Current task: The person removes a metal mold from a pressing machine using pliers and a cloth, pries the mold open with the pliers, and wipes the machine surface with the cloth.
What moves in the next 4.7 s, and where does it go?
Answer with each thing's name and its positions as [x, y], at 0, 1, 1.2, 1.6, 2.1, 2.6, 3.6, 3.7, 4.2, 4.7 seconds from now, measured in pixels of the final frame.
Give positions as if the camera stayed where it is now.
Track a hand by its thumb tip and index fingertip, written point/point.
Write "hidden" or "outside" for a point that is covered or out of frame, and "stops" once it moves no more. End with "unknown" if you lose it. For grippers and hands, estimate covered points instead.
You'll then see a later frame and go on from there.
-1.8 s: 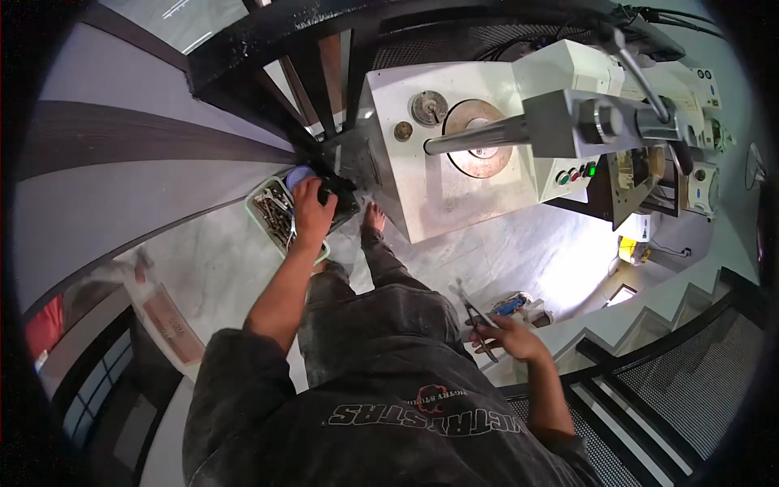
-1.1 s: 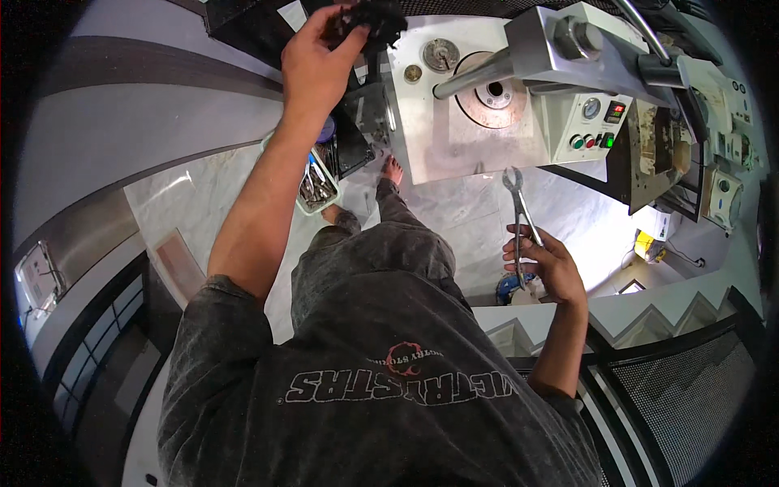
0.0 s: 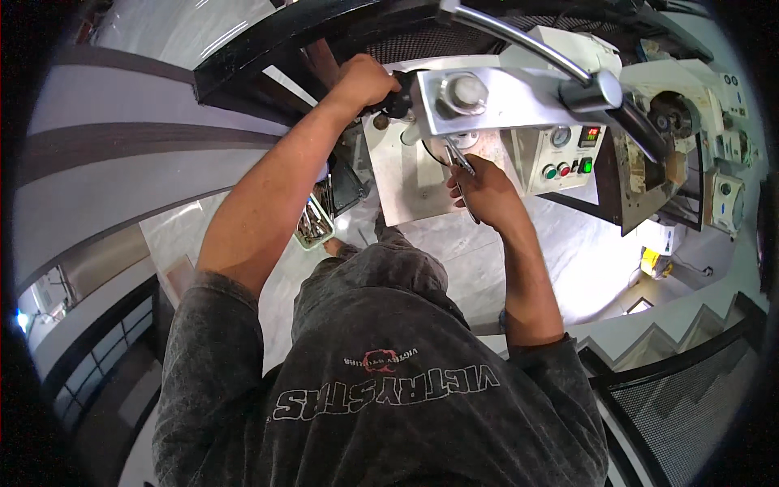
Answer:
black cloth: [397, 97] [400, 107] [401, 110] [421, 109] [401, 105] [395, 101] [390, 101] stops
steel pliers: [461, 162] [439, 148] [436, 145] [437, 151] [447, 154] [440, 143] stops
left hand: [394, 82]/[385, 77] [379, 66]/[382, 58] [379, 58]/[383, 52] [386, 85]/[399, 93] [398, 92]/[388, 89] [399, 83]/[394, 74] [388, 89]/[388, 76] [386, 87]/[386, 75] [385, 86]/[383, 77] [397, 85]/[393, 81]
right hand: [456, 166]/[453, 169] [444, 170]/[448, 167] [446, 174]/[450, 170] [454, 188]/[453, 179] [449, 182]/[451, 176] [444, 171]/[446, 163] [447, 171]/[448, 154] [447, 169]/[448, 151] [455, 169]/[453, 150] [451, 165]/[451, 161]

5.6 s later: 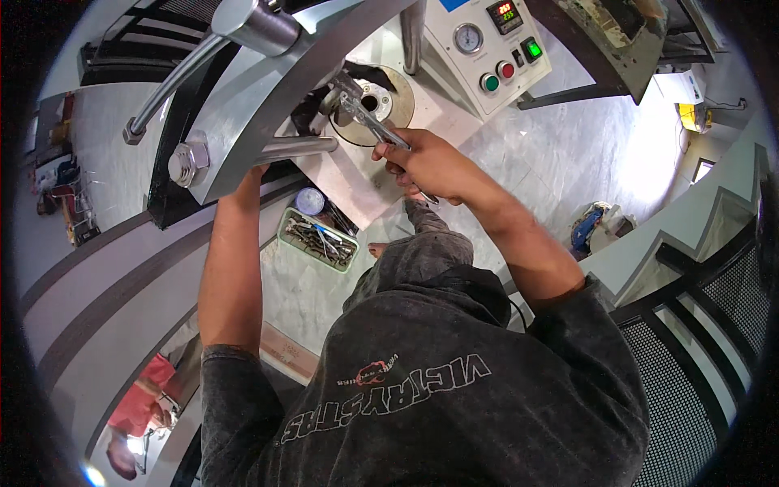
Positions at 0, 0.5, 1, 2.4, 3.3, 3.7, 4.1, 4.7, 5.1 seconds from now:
black cloth: [312, 110] [268, 216] [343, 204] [345, 190] [341, 178] [345, 178] [338, 180] [345, 182] [349, 179]
steel pliers: [381, 130] [444, 192] [375, 192] [404, 193] [425, 195] [417, 186] [415, 190] [412, 186] [403, 188]
round metal mold: [344, 111] [395, 173] [355, 184] [364, 175] [372, 173] [372, 173] [367, 174] [373, 170] [375, 167]
left hand: [265, 105]/[268, 87] [276, 233]/[269, 222] [346, 196]/[337, 185] [337, 180]/[334, 176] [347, 183]/[342, 178] [346, 173]/[347, 169] [343, 182]/[337, 177] [348, 178]/[347, 175] [346, 174]/[349, 170]
right hand: [387, 150]/[385, 157] [457, 214]/[465, 209] [404, 212]/[414, 206] [426, 208]/[441, 206] [442, 217]/[454, 216] [432, 206]/[446, 208] [437, 213]/[447, 206] [427, 210]/[439, 206] [422, 209]/[433, 205]

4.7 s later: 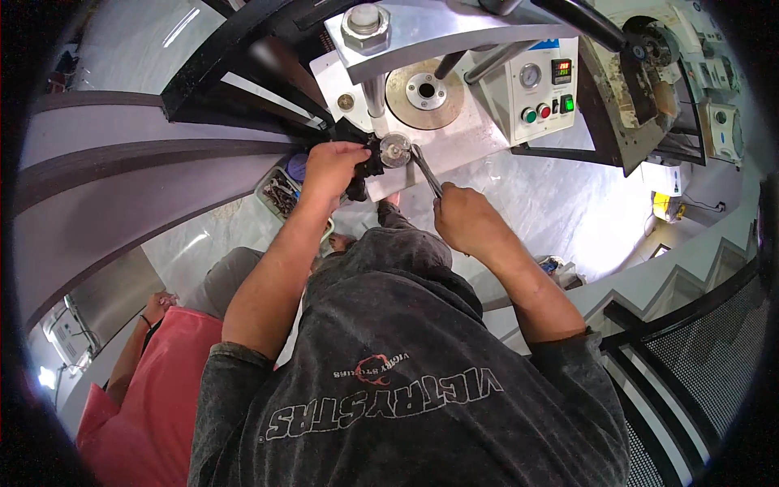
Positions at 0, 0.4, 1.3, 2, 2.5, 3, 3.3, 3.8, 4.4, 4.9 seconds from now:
black cloth: [360, 153] [371, 149] [356, 142] [348, 139] [350, 139] [346, 126] [355, 139] [371, 139] [383, 140] [386, 140]
steel pliers: [430, 175] [423, 173] [421, 170] [421, 162] [416, 161] [421, 164] [422, 165] [426, 165] [434, 155] [434, 157]
left hand: [366, 150]/[363, 148] [372, 144]/[373, 142] [356, 137]/[356, 135] [351, 139]/[343, 138] [354, 137]/[350, 137] [348, 130]/[342, 127] [358, 135]/[356, 134] [370, 130]/[373, 129] [387, 127]/[388, 127] [388, 125]/[389, 125]
right hand: [438, 200]/[448, 201] [436, 198]/[444, 198] [433, 199]/[440, 196] [424, 188]/[443, 188] [433, 189]/[439, 186] [435, 192]/[443, 191] [424, 188]/[444, 192] [447, 193]/[452, 181] [465, 176]/[465, 156] [450, 177]/[471, 177]

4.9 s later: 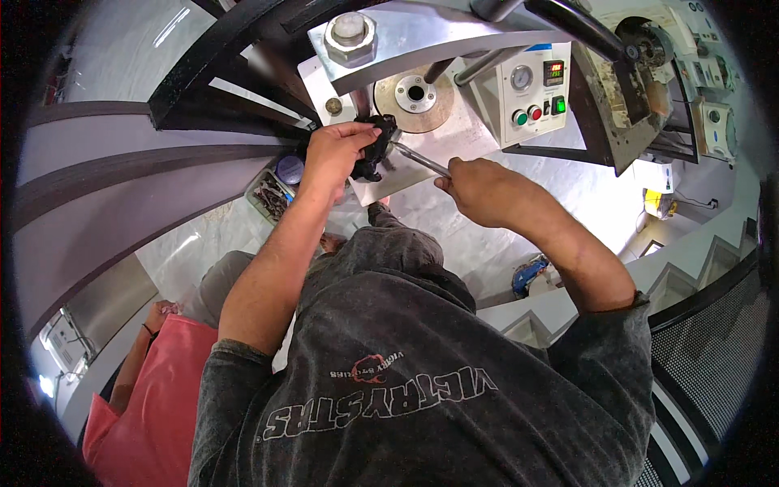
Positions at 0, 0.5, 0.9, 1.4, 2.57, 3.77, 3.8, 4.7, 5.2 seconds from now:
black cloth: [375, 144] [363, 137] [349, 135] [347, 130] [349, 130] [350, 130] [349, 129] [353, 138] [357, 136]
steel pliers: [424, 161] [425, 153] [406, 157] [403, 157] [396, 174] [430, 178] [430, 181] [430, 175] [429, 173]
round metal mold: [392, 141] [389, 137] [373, 143] [374, 141] [374, 150] [387, 156] stops
left hand: [377, 129]/[378, 128] [364, 143]/[361, 134] [355, 146]/[354, 134] [356, 145]/[355, 135] [356, 143]/[356, 137] [362, 148]/[359, 140] [362, 146]/[360, 137] [373, 169]/[364, 145] [375, 170]/[367, 139]
right hand: [440, 181]/[460, 180] [435, 170]/[453, 184] [408, 170]/[431, 182] [410, 172]/[428, 183] [407, 189]/[417, 193] [436, 179]/[432, 198] [437, 184]/[431, 202] [427, 168]/[419, 198] [426, 165]/[419, 197]

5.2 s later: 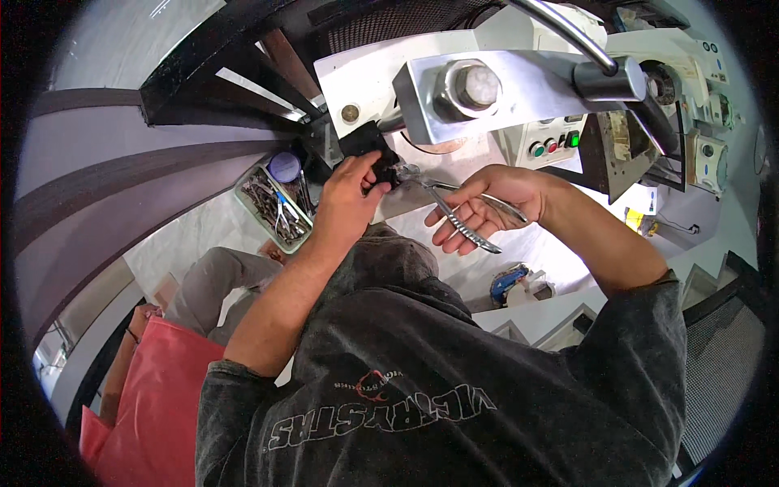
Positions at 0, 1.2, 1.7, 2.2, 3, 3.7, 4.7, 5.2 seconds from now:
black cloth: [369, 146] [370, 142] [330, 155] [330, 155] [330, 155] [330, 155] [330, 155] hidden
steel pliers: [448, 200] [421, 200] [420, 197] [432, 198] [427, 177] [447, 187] [482, 160] [491, 171]
round metal mold: [402, 172] [398, 170] [387, 171] [390, 171] [394, 164] [414, 170] [449, 144] [462, 153]
left hand: [387, 186]/[381, 153] [388, 186]/[381, 155] [278, 241]/[264, 239] [280, 319]/[278, 324] [262, 313]/[259, 303] [315, 331]/[317, 325] [349, 303]/[351, 299] [345, 279]/[346, 276]
right hand: [448, 193]/[434, 222] [418, 215]/[433, 236] [424, 214]/[439, 224] [430, 210]/[448, 229] [429, 186]/[450, 212] [463, 206]/[474, 197] [489, 180]/[496, 173] [497, 188]/[504, 185]

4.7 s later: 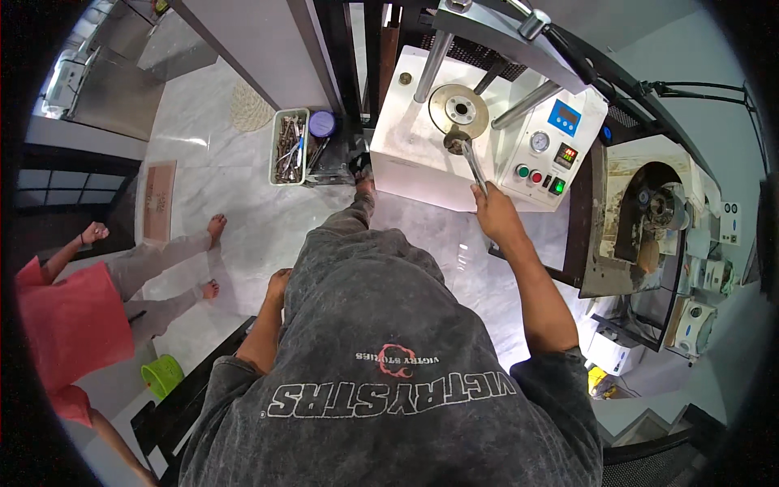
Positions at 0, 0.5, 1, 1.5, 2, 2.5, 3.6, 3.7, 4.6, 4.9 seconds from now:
black cloth: [359, 164] hidden hidden hidden [317, 304] [334, 193] [306, 293] [310, 294] [322, 266] [321, 257]
steel pliers: [476, 169] [480, 182] [480, 181] [484, 186] [478, 170] [446, 164] [454, 157] [454, 155] [448, 149] [447, 147]
round metal mold: [456, 142] [463, 154] [459, 153] [456, 163] [455, 145] [428, 138] [430, 135] [431, 134] [423, 129] [423, 128]
left hand: [292, 267]/[295, 268] [303, 248]/[305, 249] [312, 284]/[314, 285] [325, 322]/[329, 324] [300, 300]/[304, 300] [285, 181]/[284, 188] [289, 282]/[297, 289] [291, 285]/[298, 291] [313, 260]/[318, 264] [318, 257]/[316, 259]
right hand: [475, 184]/[483, 192] [479, 196]/[486, 206] [481, 194]/[491, 203] [485, 199]/[498, 207] [476, 183]/[488, 194] [452, 182]/[465, 189] [458, 172]/[474, 177] [459, 172]/[474, 176] [457, 163]/[468, 168] [455, 164]/[467, 167]

